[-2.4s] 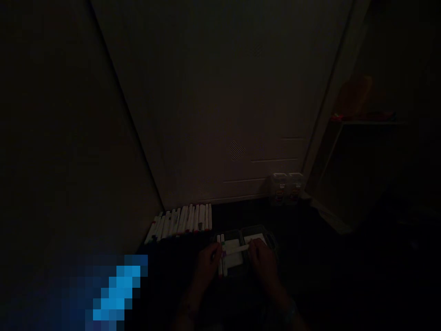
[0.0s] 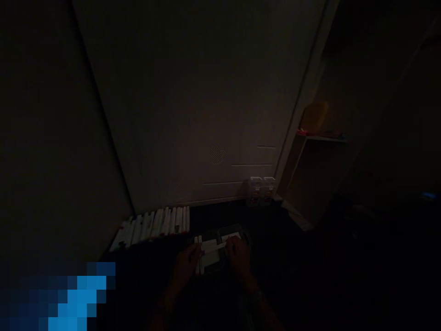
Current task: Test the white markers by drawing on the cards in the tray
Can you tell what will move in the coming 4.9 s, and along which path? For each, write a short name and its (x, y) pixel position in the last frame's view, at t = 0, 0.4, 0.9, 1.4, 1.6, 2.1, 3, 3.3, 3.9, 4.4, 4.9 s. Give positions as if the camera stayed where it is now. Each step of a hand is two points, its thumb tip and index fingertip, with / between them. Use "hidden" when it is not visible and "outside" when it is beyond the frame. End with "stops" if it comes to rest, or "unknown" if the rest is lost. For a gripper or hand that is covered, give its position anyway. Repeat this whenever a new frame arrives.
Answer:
left hand: (201, 248)/(203, 247) (204, 251)/(204, 249) (197, 260)/(196, 258) (197, 262)/(198, 259) (198, 262)/(198, 259) (195, 257)/(196, 255) (196, 255)/(198, 253) stops

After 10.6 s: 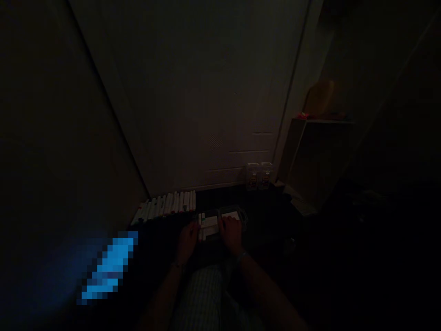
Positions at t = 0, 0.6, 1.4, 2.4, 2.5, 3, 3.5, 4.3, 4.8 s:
right hand: (221, 220)/(223, 223) (221, 219)/(223, 223) (222, 219)/(224, 222) (222, 218)/(225, 223) (222, 218)/(225, 223) (222, 218)/(225, 223) (223, 219)/(224, 222) (223, 219)/(223, 219) (216, 226)/(211, 221)

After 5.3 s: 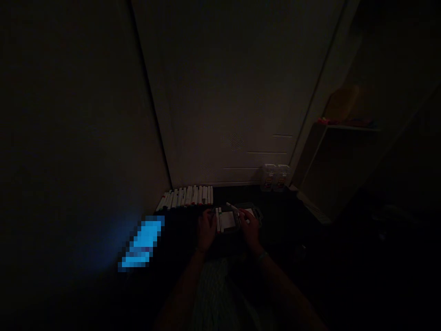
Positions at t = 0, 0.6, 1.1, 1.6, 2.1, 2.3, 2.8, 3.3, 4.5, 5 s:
white marker: (236, 210) (224, 222) stops
left hand: (215, 217)/(213, 211) (219, 219)/(221, 212) stops
right hand: (243, 215)/(239, 211) (226, 230)/(223, 224) (226, 227)/(225, 229) (227, 229)/(226, 223) (227, 228)/(227, 215) (227, 228)/(227, 214) (226, 228)/(225, 217) (228, 224)/(223, 218) (229, 225)/(224, 217) (228, 226)/(224, 221)

